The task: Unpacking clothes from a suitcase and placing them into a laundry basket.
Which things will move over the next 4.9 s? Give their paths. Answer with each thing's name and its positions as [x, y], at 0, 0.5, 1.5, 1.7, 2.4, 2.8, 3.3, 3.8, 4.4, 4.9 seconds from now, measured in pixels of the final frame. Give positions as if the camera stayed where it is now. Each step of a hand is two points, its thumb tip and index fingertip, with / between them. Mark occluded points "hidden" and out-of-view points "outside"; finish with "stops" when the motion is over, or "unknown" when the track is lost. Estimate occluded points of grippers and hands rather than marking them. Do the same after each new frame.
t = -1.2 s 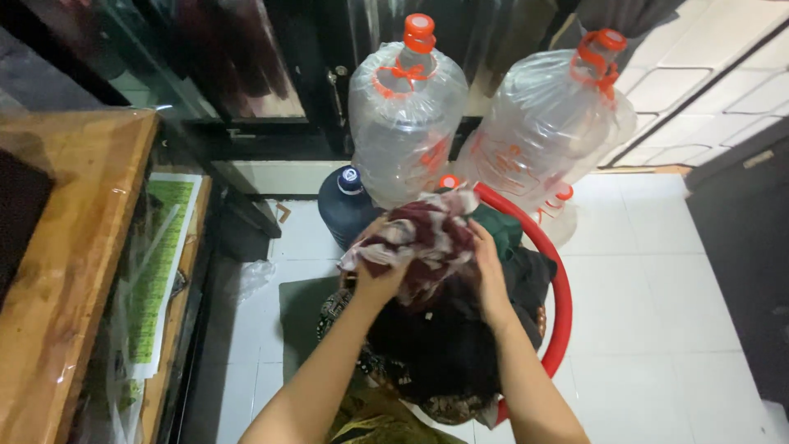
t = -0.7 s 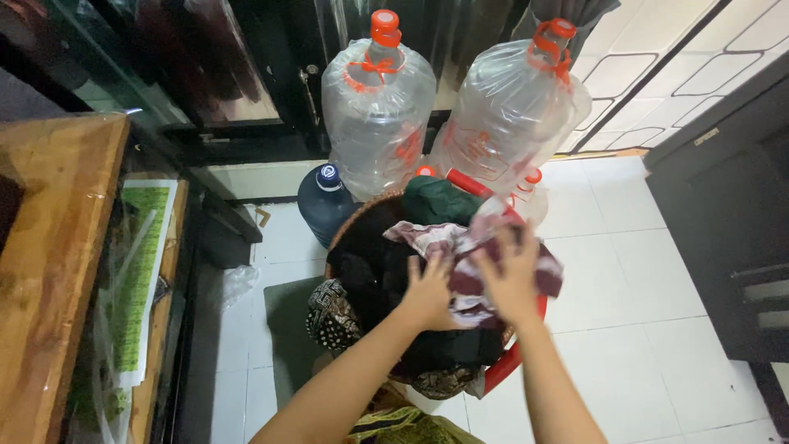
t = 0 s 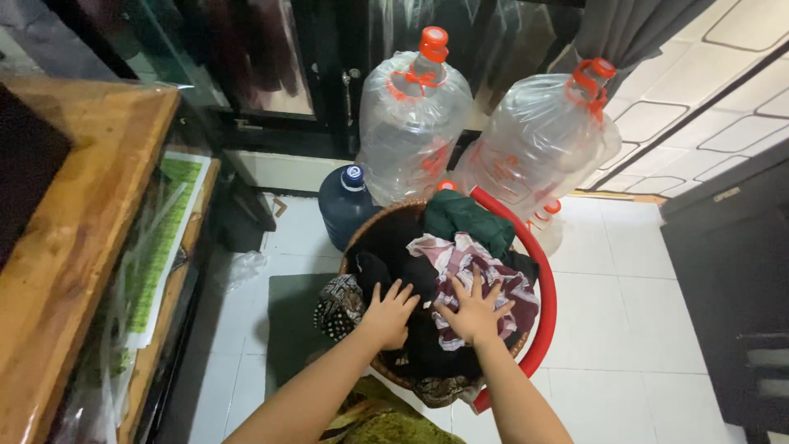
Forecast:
plain maroon garment: hidden outside outside outside outside outside outside outside [303, 235] [372, 253]
left hand: [403, 332]/[416, 295] [393, 287]/[391, 245] outside outside outside outside outside outside [306, 265]/[294, 239] [369, 293]/[375, 255]
right hand: [434, 309]/[451, 278] [397, 275]/[396, 243] outside outside outside outside outside outside [345, 283]/[317, 250] [374, 293]/[379, 262]

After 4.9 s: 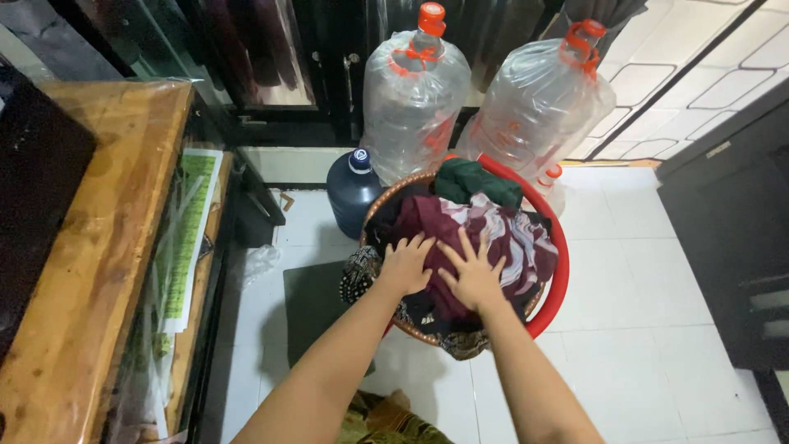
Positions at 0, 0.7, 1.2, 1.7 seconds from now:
left hand: [429, 274]/[433, 237] [420, 281]/[422, 263] [413, 276]/[404, 261] [396, 321]/[382, 287]
right hand: [438, 273]/[440, 243] [447, 296]/[440, 264] [432, 288]/[428, 272] [396, 328]/[387, 305]

